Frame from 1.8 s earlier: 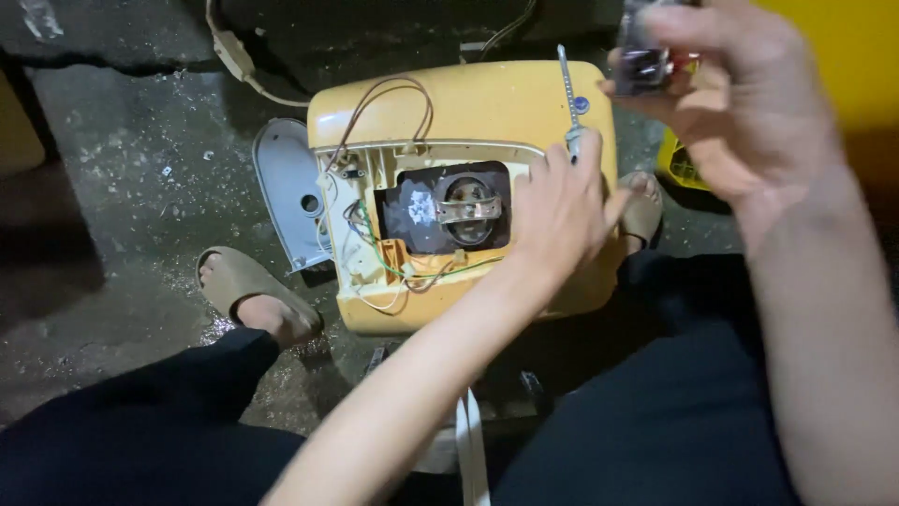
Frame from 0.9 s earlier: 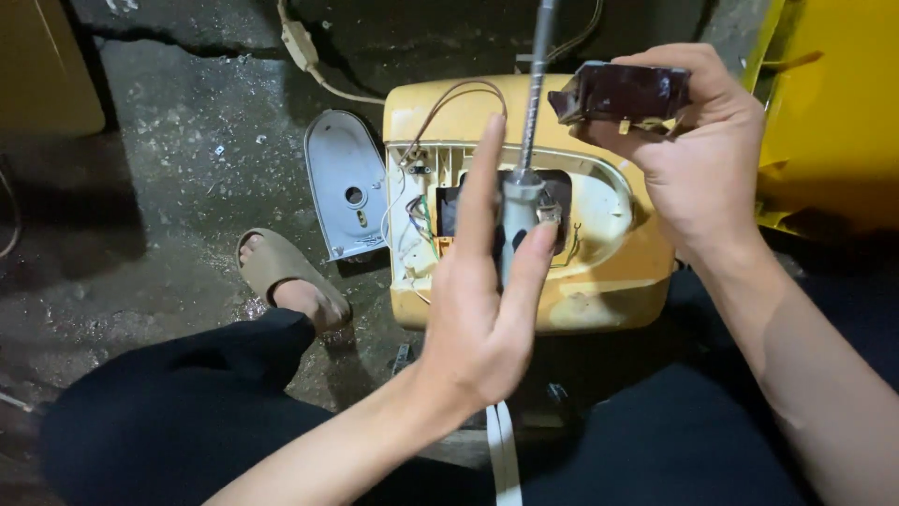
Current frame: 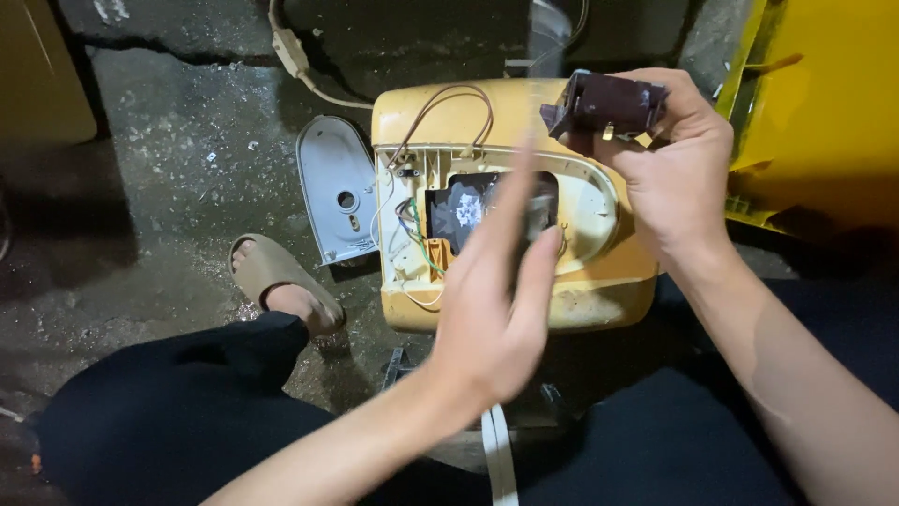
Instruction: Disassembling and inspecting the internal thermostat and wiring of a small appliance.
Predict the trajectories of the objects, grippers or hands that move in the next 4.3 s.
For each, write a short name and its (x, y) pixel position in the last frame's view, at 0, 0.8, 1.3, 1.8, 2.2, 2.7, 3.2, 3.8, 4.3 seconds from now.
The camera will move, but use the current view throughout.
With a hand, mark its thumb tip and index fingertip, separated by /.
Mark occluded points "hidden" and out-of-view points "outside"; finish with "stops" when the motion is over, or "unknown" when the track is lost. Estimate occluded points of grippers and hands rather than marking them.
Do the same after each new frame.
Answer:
screwdriver with grey handle: (539, 134) (510, 155) (520, 143) (491, 130) (503, 113) (463, 116) (314, 247) (361, 264) hidden
dark brown thermostat block: (610, 108) (587, 125) (557, 222) (535, 216) (535, 216) (565, 210) (584, 205) (572, 211) (548, 194)
left hand: (557, 240)/(540, 140) (523, 212)/(507, 133) (525, 212)/(512, 131) (506, 196)/(485, 124) (513, 197)/(497, 117) (470, 186)/(448, 113) (330, 243)/(320, 237) (357, 282)/(362, 263) (448, 267)/(455, 236)
right hand: (573, 139)/(605, 91) (547, 157)/(570, 108) (547, 255)/(553, 220) (499, 227)/(535, 123) (463, 285)/(512, 147) (528, 174)/(575, 82) (560, 227)/(579, 157) (566, 250)/(559, 188) (539, 240)/(540, 161)

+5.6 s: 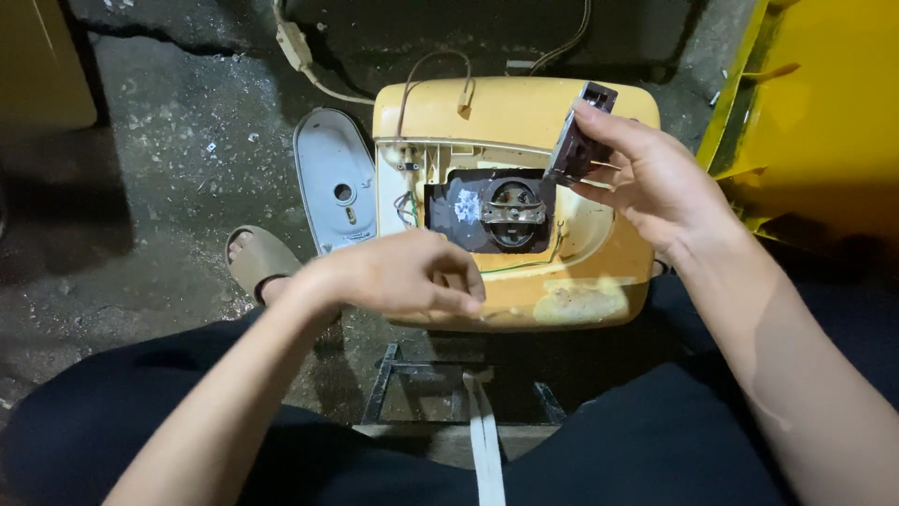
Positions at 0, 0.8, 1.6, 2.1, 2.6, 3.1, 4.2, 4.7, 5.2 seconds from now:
dark brown thermostat block: (580, 135) (588, 131) (587, 123) (592, 127) (586, 127) (590, 127) (510, 204) (504, 192) (542, 201)
brown wire with spade connector: (485, 315) hidden hidden hidden hidden (455, 326) stops
left hand: (476, 309)/(476, 310) (483, 219)/(486, 209) (470, 217)/(482, 205) (500, 215)/(483, 211) (488, 216)/(509, 203) (489, 215)/(516, 208) (476, 205)/(478, 189) (503, 251)/(471, 151) (534, 267)/(488, 118)
right hand: (576, 116)/(570, 118) (583, 108)/(578, 121) (582, 98)/(576, 111) (584, 106)/(578, 114) (579, 105)/(577, 116) (583, 108)/(576, 116) (494, 195)/(494, 157) (520, 225)/(504, 145) (580, 209)/(531, 143)

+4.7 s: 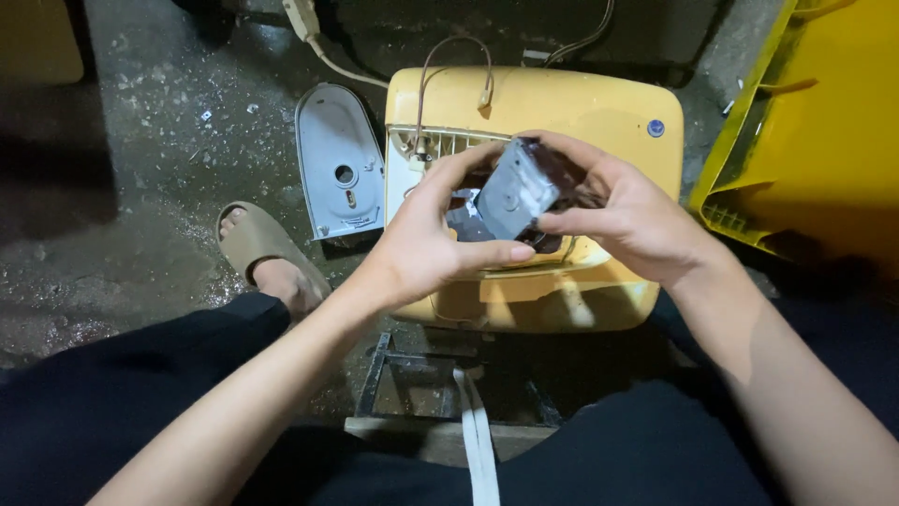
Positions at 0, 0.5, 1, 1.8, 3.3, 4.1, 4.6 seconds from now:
dark brown thermostat block: (528, 190) (566, 202) (620, 173) (657, 167) (564, 199) (599, 192) (599, 192)
left hand: (529, 254)/(498, 143) (568, 275)/(532, 111) (560, 244)/(522, 106) (499, 153)/(472, 93) (406, 184)/(413, 152) (454, 202)/(461, 175) (451, 266)/(471, 258)
right hand: (544, 226)/(530, 140) (611, 215)/(559, 140) (630, 175)/(614, 121) (615, 181)/(689, 137) (540, 222)/(539, 168) (601, 240)/(589, 220) (594, 251)/(587, 230)

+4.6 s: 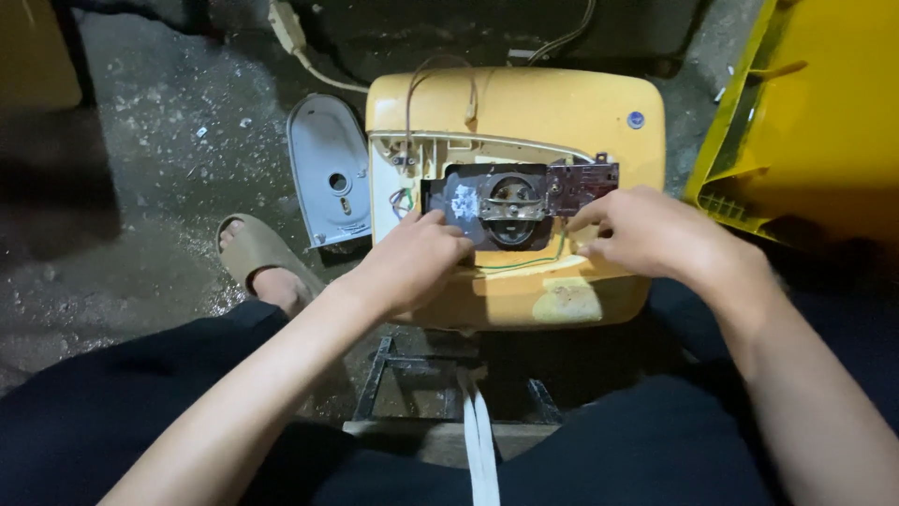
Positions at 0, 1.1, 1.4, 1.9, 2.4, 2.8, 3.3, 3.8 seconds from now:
dark brown thermostat block: (582, 188) (579, 191) (575, 192) (570, 192) (580, 196) (583, 194) (570, 163) (529, 172)
green ground wire: (517, 264) (525, 270) (536, 170) (482, 95) (526, 229) (538, 236) (537, 239) (533, 245)
left hand: (441, 269)/(462, 260) (478, 282)/(482, 277) (508, 225)/(512, 213) (474, 161)/(480, 140) (497, 259)/(512, 228) (501, 269)/(538, 242) (480, 277)/(538, 242) (481, 282)/(540, 245)
right hand: (580, 248)/(573, 227) (593, 213)/(576, 154) (586, 228)/(574, 167) (577, 224)/(571, 166) (585, 226)/(586, 169) (591, 223)/(588, 166) (562, 189)/(566, 138) (535, 192)/(514, 146)

